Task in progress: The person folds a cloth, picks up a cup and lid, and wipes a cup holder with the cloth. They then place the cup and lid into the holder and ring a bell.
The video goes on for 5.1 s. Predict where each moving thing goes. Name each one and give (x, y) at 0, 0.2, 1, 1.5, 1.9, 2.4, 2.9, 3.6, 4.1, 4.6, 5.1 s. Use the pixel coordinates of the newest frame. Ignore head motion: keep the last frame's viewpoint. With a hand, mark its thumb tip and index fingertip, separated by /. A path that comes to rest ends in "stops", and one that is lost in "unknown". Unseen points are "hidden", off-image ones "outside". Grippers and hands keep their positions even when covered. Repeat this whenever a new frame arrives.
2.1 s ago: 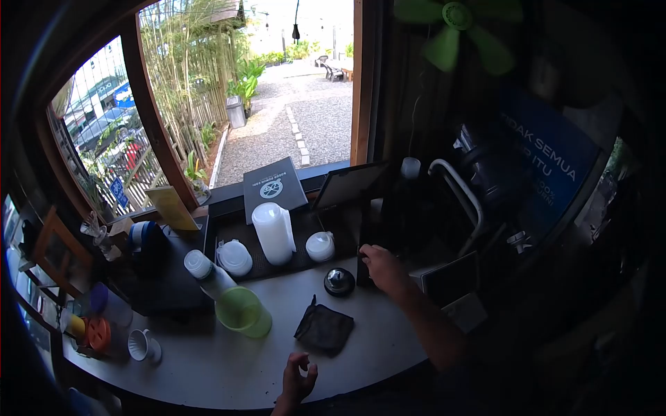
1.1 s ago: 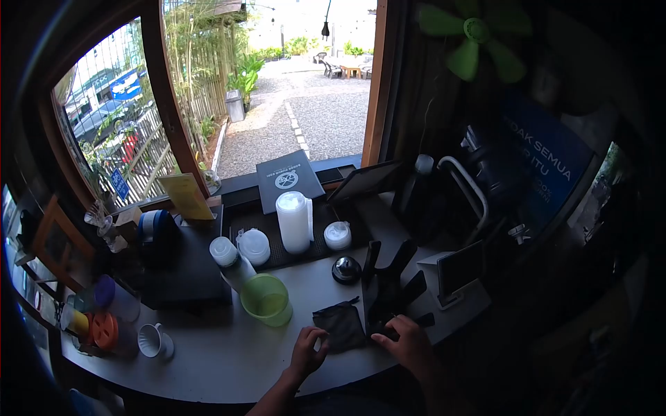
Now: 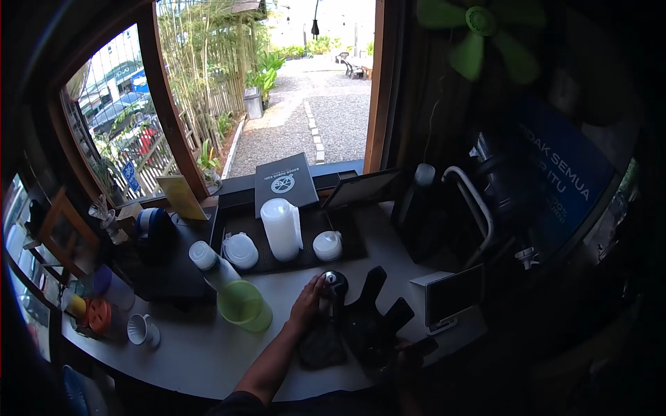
chrome service bell: (333, 283) (332, 284) (341, 284) (318, 305) (301, 340) (297, 363) (292, 361) (299, 346) (222, 358) (175, 267) (225, 176)
black slotted cup holder: (377, 322) (376, 339) (370, 347) (372, 334) (375, 305) stops
left hand: (327, 301)/(323, 275) (326, 301)/(319, 276) (343, 297)/(330, 274) (321, 317)/(304, 292) (304, 356)/(288, 322) (293, 384)/(290, 339) (288, 378)/(276, 343) (282, 366)/(268, 337) (218, 367)/(189, 342) (166, 282)/(126, 248) (176, 221)/(174, 209)
right hand: (400, 352)/(399, 347) (412, 356)/(404, 354) (403, 360)/(393, 358) (401, 354)/(401, 353) (391, 328)/(392, 327) (327, 381)/(329, 340) (285, 378)/(288, 338) (310, 336)/(278, 329) (216, 345)/(203, 349) (144, 288)/(139, 243) (199, 183)/(217, 165)

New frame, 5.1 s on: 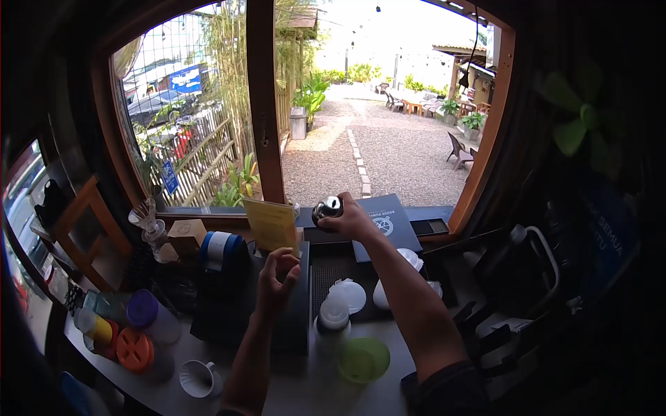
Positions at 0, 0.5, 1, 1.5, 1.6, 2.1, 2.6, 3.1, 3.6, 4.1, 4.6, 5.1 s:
chrome service bell: (329, 211) (304, 223) (287, 230) (300, 222) (304, 224) (307, 232) (313, 227) (300, 225) stops
left hand: (298, 269)/(290, 251) (301, 278)/(298, 272) stops
right hand: (320, 222)/(338, 202) (300, 232)/(312, 217) (287, 241)/(286, 220) (300, 232)/(305, 212) (307, 234)/(311, 213) (313, 247)/(310, 218) (317, 242)/(316, 215) (305, 238)/(302, 212) (301, 241)/(292, 215) (303, 238)/(291, 210) (306, 240)/(293, 213) (311, 226)/(306, 211)

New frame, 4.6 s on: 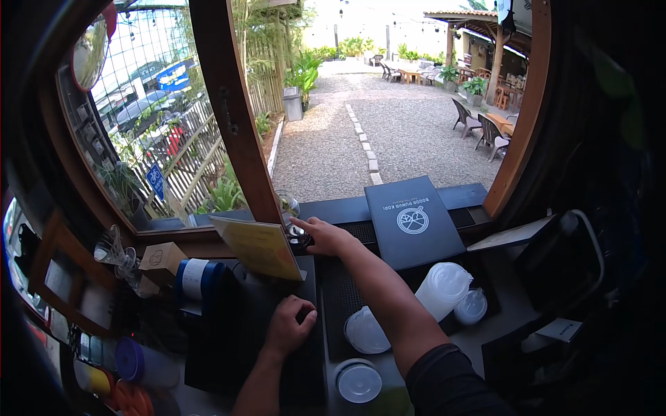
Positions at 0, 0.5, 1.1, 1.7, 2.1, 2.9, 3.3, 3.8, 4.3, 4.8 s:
dark grey cloth: hidden hidden outside (473, 413) (463, 373) (455, 415) stops
left hand: (314, 314)/(311, 310) (311, 311)/(307, 309) outside outside outside outside (536, 363)/(539, 354) (525, 357)/(518, 357) (501, 362)/(495, 360) (507, 362)/(507, 355)
right hand: (312, 251)/(290, 218) (316, 234)/(307, 213) outside outside (441, 386)/(447, 368) unknown

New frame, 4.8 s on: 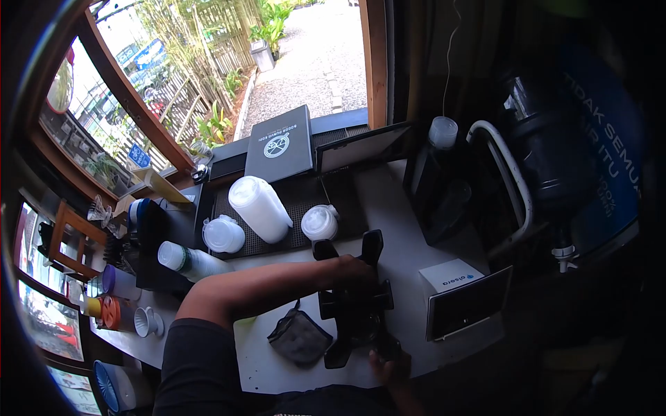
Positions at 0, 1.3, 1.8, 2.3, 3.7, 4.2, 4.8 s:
black slotted cup holder: (357, 304) (363, 296) (362, 298) (364, 296) (349, 298) (341, 293) (334, 301)
clear plastic lid: hidden (291, 293) (288, 280) stops
left hand: (355, 297)/(365, 290) (296, 289)/(285, 280) (326, 341)/(336, 338) (354, 337)/(371, 312) (350, 336)/(360, 328) (347, 335)/(362, 317) (350, 336)/(357, 315)
right hand: (370, 353)/(379, 352) (368, 352)/(376, 351) (371, 353)/(378, 352) (372, 352)/(378, 352) (386, 335)/(362, 325) (373, 336)/(358, 322) (376, 356)/(356, 340)

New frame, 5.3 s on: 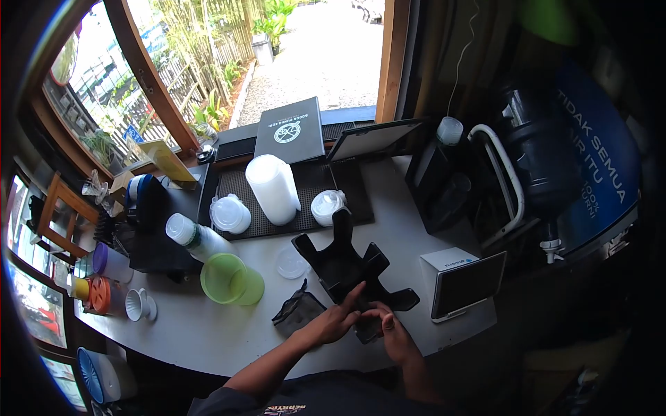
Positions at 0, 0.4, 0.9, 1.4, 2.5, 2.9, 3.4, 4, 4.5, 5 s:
black slotted cup holder: (351, 272) (352, 275) (352, 279) (353, 276) (337, 306) (301, 318) (329, 301) (326, 305) (319, 309) (362, 305)
dark grey cloth: (300, 314) (300, 314) (300, 314) (300, 314) hidden hidden (315, 345) (454, 314) (402, 328) (413, 327)
clear plastic lid: (363, 305) (357, 306) (298, 325) (249, 339) (252, 332) stops
left hand: (356, 314)/(362, 292) (345, 329)/(356, 308) (290, 344)/(281, 338) (246, 344)/(240, 340) (309, 374)/(294, 313) outside/(227, 335) (326, 333)/(331, 269) (319, 338)/(336, 276) (309, 357)/(328, 284) (338, 389)/(341, 309)
right hand: (392, 316)/(364, 318) (384, 326)/(374, 323) (371, 341)/(374, 332) (376, 323)/(391, 307) (357, 335)/(341, 331) (300, 359)/(289, 347) (311, 356)/(311, 344) (435, 333)/(456, 297) (365, 335)/(399, 290) (418, 321)/(429, 297)

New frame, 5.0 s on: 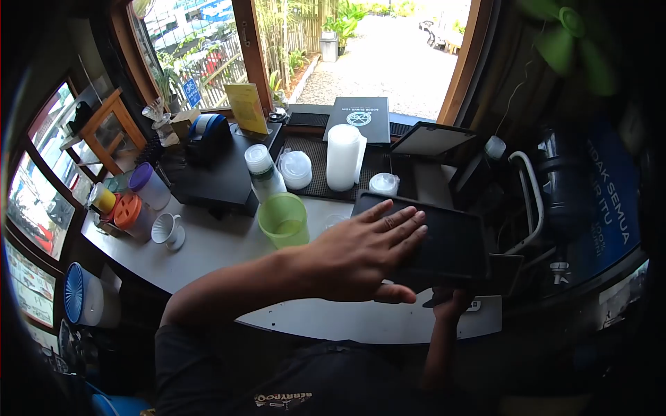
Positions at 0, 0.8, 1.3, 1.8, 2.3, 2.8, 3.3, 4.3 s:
black slotted cup holder: (418, 248) (400, 246) (404, 241) (412, 244) (379, 269) (328, 268) (201, 289) (168, 401)
dark grey cloth: (442, 295) (433, 296) (435, 293) (446, 296) (429, 230) (332, 208) (409, 231) (351, 317)
left hand: (404, 299)/(423, 221) (336, 256)/(326, 191) (265, 226)/(286, 191) (337, 269)/(334, 215) (334, 276)/(316, 246) (302, 280)/(291, 271) (181, 310)/(166, 301) outside/(152, 412)
right hand: (450, 287)/(460, 271) (450, 285)/(440, 277) (457, 282)/(448, 270) (461, 282)/(459, 264) (420, 242)/(415, 235) (355, 234)/(337, 200) (425, 221)/(421, 214) (364, 332)/(366, 318)

